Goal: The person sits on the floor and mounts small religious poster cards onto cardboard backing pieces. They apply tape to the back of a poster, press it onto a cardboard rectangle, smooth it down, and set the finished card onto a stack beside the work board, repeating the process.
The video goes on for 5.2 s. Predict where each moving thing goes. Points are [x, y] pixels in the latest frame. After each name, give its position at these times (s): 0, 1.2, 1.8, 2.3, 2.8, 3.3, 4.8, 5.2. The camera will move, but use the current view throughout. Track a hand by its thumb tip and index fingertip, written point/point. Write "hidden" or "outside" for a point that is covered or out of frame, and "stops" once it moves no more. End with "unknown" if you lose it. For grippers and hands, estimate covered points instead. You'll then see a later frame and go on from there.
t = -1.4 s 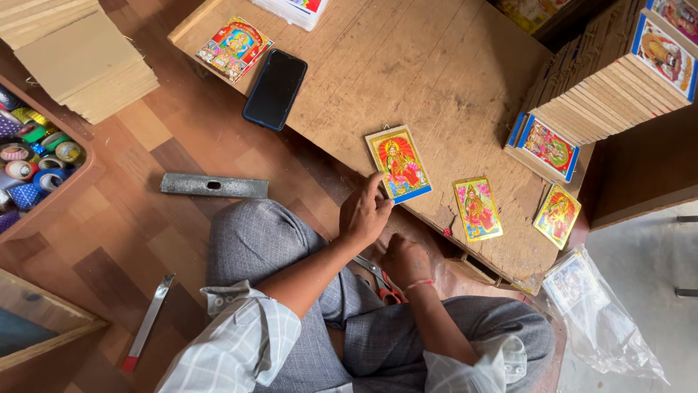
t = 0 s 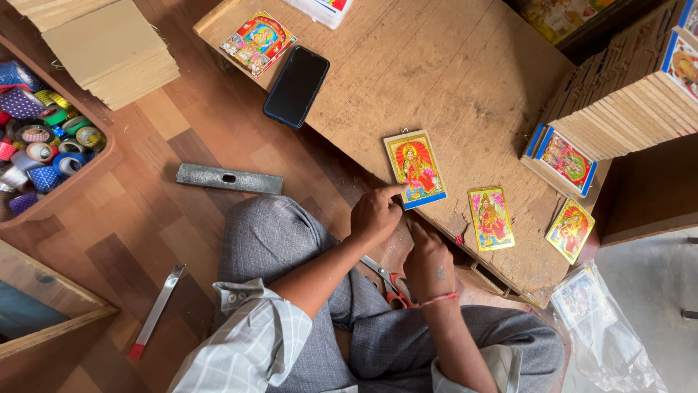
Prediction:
goddess picture card with blue taped edges: [414, 169] [461, 195] [462, 190] stops
small roll of blue tape: hidden [516, 268] [529, 275] [529, 253] hidden hidden hidden hidden
red and blue utility knife: [412, 227] [450, 274] stops
left hand: [396, 203]/[408, 182] [542, 243]/[527, 235] [535, 288]/[548, 248] [541, 261]/[524, 237] [526, 218]/[503, 226] [521, 207]/[510, 205] [526, 216]/[517, 217] [530, 226]/[521, 229]
right hand: [417, 249]/[411, 222] [547, 259]/[553, 245] [548, 279]/[535, 271] [535, 253]/[531, 251] [547, 215]/[547, 216] [542, 210]/[542, 211] [539, 219]/[541, 216] [524, 228]/[550, 229]

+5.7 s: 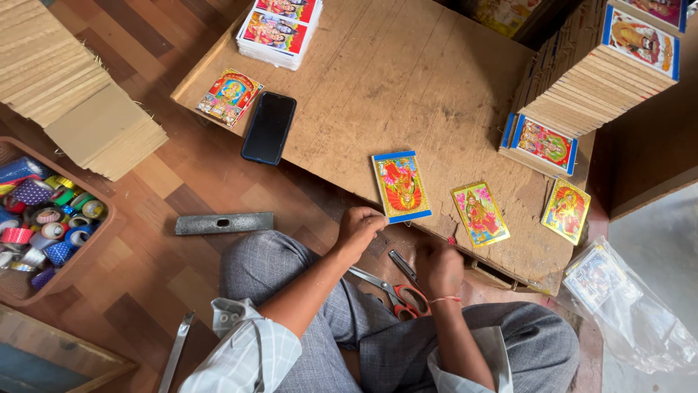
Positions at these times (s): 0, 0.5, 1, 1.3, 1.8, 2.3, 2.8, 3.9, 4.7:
red and blue utility knife: [405, 267] [414, 275] [424, 283] [419, 276] [417, 247] [406, 243] [405, 242] [400, 242] [396, 285]
left hand: [395, 210]/[396, 217] [393, 216]/[386, 189] [371, 219]/[377, 201] [363, 219]/[370, 199] [353, 220]/[363, 200] [350, 218]/[359, 197] [352, 218]/[360, 196] [349, 214]/[359, 194] [351, 211]/[364, 201]
right hand: [421, 240]/[421, 239] [394, 263]/[401, 260] [408, 269]/[390, 266] [389, 277]/[392, 266] [380, 273]/[389, 254] [371, 264]/[370, 241] [371, 266]/[370, 241] [366, 267]/[365, 241] [367, 228]/[384, 213]

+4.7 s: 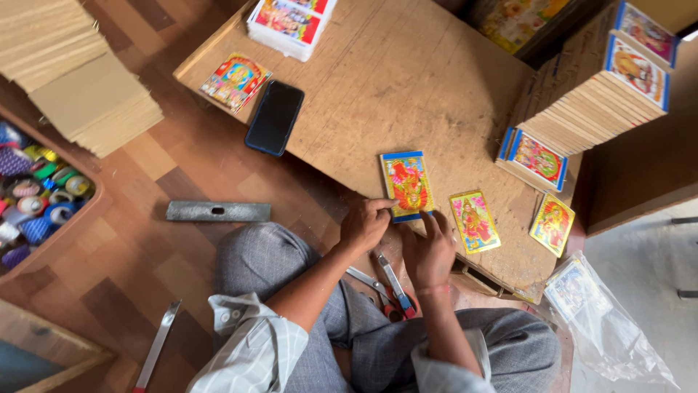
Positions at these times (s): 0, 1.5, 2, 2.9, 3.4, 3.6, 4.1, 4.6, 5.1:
goddess picture card with blue taped edges: [407, 186] [533, 174] [535, 168] stops
small roll of blue tape: hidden [384, 221] [384, 224] [389, 231] [390, 216] [390, 210] [382, 204] [373, 198] [373, 198]
yellow goddess poster with pink lotuses: [474, 222] [474, 222] [474, 222] [474, 222] [474, 225] [480, 228] [481, 227] [483, 236] [484, 237]
left hand: [387, 208]/[398, 198] [439, 187]/[436, 203] [444, 185]/[441, 200] [455, 208]/[449, 218] [455, 228]/[457, 220] [448, 230]/[445, 205] [442, 223]/[440, 194] [476, 275]/[469, 277] [501, 281]/[496, 284]
right hand: [403, 225]/[420, 212] [552, 169]/[549, 171] [547, 147]/[541, 149] [527, 214]/[563, 207] [514, 225]/[529, 216] [524, 231]/[541, 226] [507, 252]/[530, 246] [528, 261]/[528, 247] [528, 266]/[545, 241]

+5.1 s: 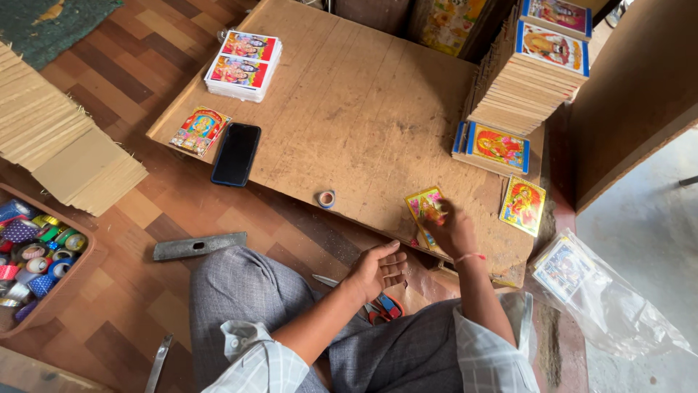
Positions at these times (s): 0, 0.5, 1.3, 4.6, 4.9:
yellow goddess poster with pink lotuses: [430, 216] [412, 241] [409, 235] hidden outside
cardboard backing rectangle with hook: [77, 164] [77, 164] [77, 164] [92, 162] [157, 134]
left hand: [397, 240]/[399, 245] [422, 257]/[429, 257] [410, 281]/[417, 277] [63, 145]/[67, 149] [130, 156]/[118, 155]
right hand: [409, 217]/[430, 193] [431, 222]/[445, 209] [451, 251]/[441, 246] [437, 359]/[440, 351] [476, 389]/[476, 382]

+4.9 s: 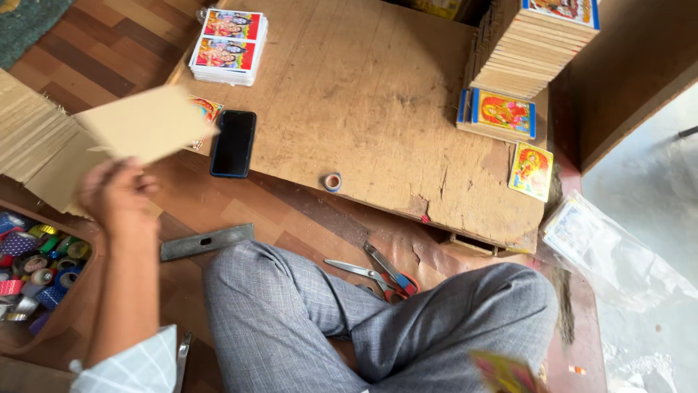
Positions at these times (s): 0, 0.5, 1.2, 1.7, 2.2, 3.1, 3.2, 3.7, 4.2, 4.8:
yellow goddess poster with pink lotuses: [508, 373] [443, 265] [420, 177] [413, 170] stops
cardboard backing rectangle with hook: [147, 126] [419, 202] [415, 172] [412, 164] [412, 167] stops
left hand: [133, 147]/[119, 147] [403, 161]/[403, 163] [394, 185]/[392, 173] [391, 176]/[394, 164] stops
right hand: [513, 354]/[512, 347] [471, 257]/[461, 245] [436, 166]/[440, 164] [432, 161]/[437, 160] [433, 166]/[437, 163] [430, 172]/[436, 165] stops

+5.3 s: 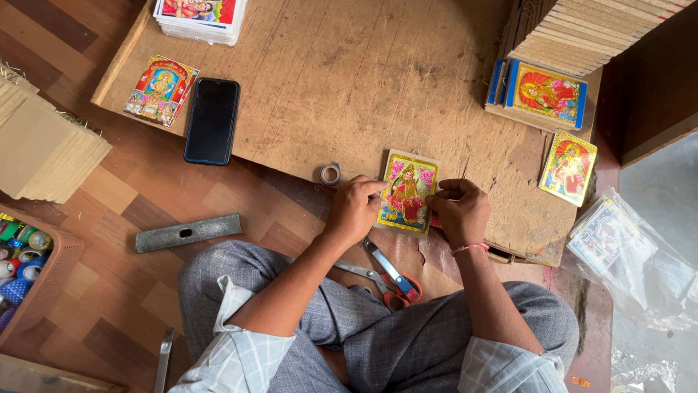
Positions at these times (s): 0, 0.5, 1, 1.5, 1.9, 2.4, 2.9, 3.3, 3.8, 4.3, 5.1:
left hand: [379, 197]/[388, 183] [385, 205]/[385, 184] [391, 211]/[391, 179] [395, 214]/[388, 181] [397, 212]/[391, 180] [397, 215]/[390, 182] [397, 215]/[389, 183] [399, 215]/[390, 182] [398, 215]/[389, 182] [386, 210]/[375, 182] [389, 218]/[392, 221]
right hand: [431, 199]/[442, 189] [437, 186]/[436, 172] [431, 224]/[436, 196] [432, 206]/[432, 183] [431, 200]/[436, 173] [434, 201]/[433, 176] [432, 201]/[431, 177] [432, 198]/[433, 174] [431, 197]/[437, 172] [443, 225]/[445, 205] [434, 221]/[435, 199]

